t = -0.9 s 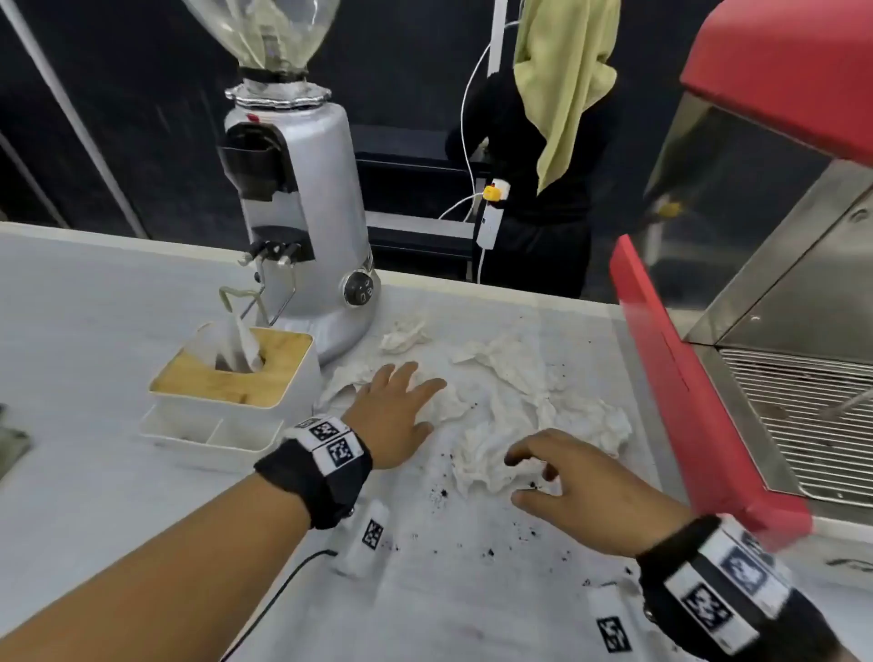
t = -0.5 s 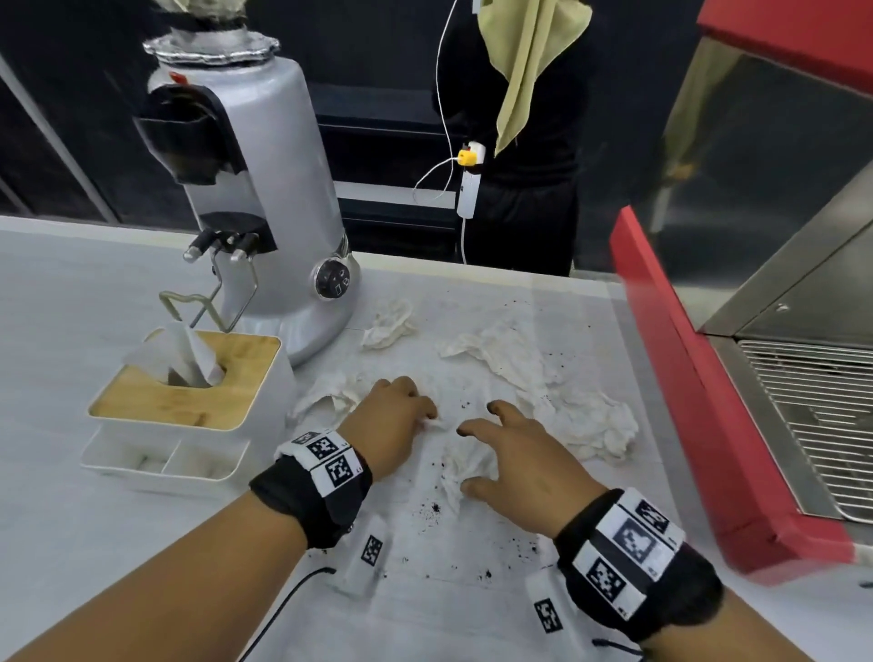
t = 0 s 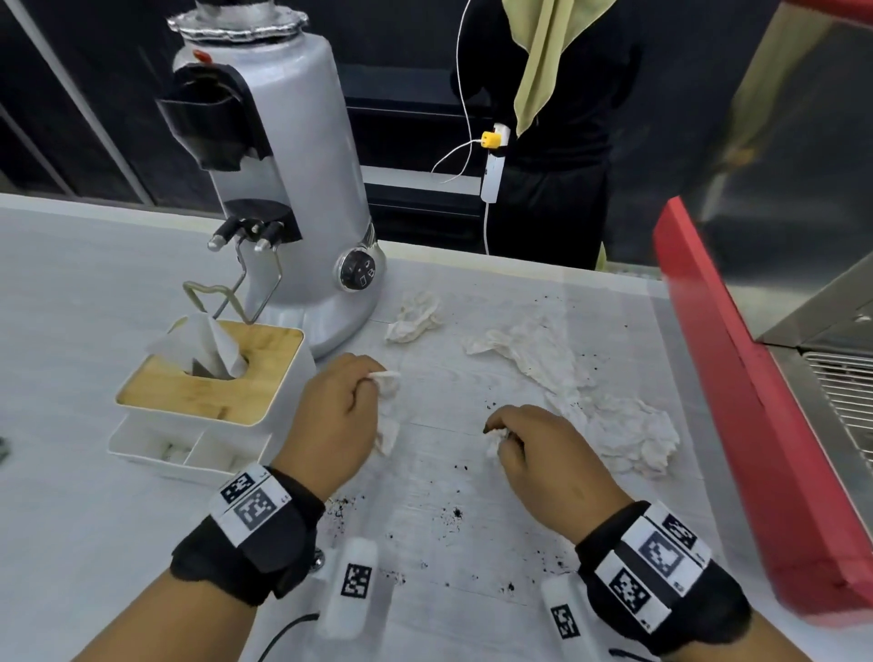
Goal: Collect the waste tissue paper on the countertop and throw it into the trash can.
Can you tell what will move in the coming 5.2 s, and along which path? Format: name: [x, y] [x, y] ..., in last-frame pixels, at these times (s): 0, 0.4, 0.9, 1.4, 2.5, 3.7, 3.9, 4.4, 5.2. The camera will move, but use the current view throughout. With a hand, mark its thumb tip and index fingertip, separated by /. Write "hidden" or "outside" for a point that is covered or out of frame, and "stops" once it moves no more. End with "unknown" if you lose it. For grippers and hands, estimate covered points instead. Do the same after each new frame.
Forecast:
crumpled white tissue: [386, 407] [379, 395] [394, 426] [396, 340] [421, 352] outside hidden hidden hidden
crumpled white tissue: [496, 440] [564, 438] [597, 431] [625, 430] [539, 361] hidden hidden hidden hidden
crumpled white tissue: [630, 433] [630, 433] [631, 412] [660, 406] hidden hidden hidden hidden hidden
long stained white tissue: [532, 355] [532, 355] [532, 355] [532, 355] [504, 363] hidden hidden hidden hidden
left hand: [364, 379]/[389, 394] [394, 387]/[365, 404] [404, 417]/[378, 418] [407, 346]/[401, 325] [460, 349]/[442, 352] outside unknown
right hand: [506, 432]/[484, 432] [521, 419]/[551, 457] [565, 446]/[593, 402] [587, 408]/[630, 459] [508, 352]/[551, 381] outside unknown

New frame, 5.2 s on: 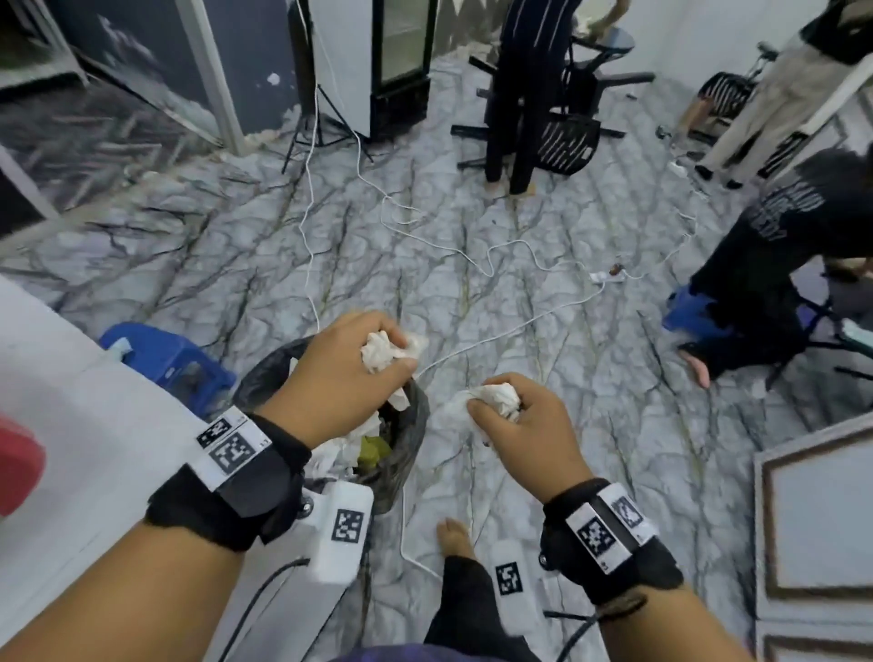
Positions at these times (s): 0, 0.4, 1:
crumpled white tissue: [383, 351] [347, 275] [375, 419]
crumpled white tissue: [494, 399] [415, 306] [399, 380]
left hand: [414, 361]/[406, 350] [366, 275]/[358, 272] [361, 391]/[342, 414]
right hand: [472, 402]/[479, 409] [407, 311]/[416, 310] [389, 374]/[396, 377]

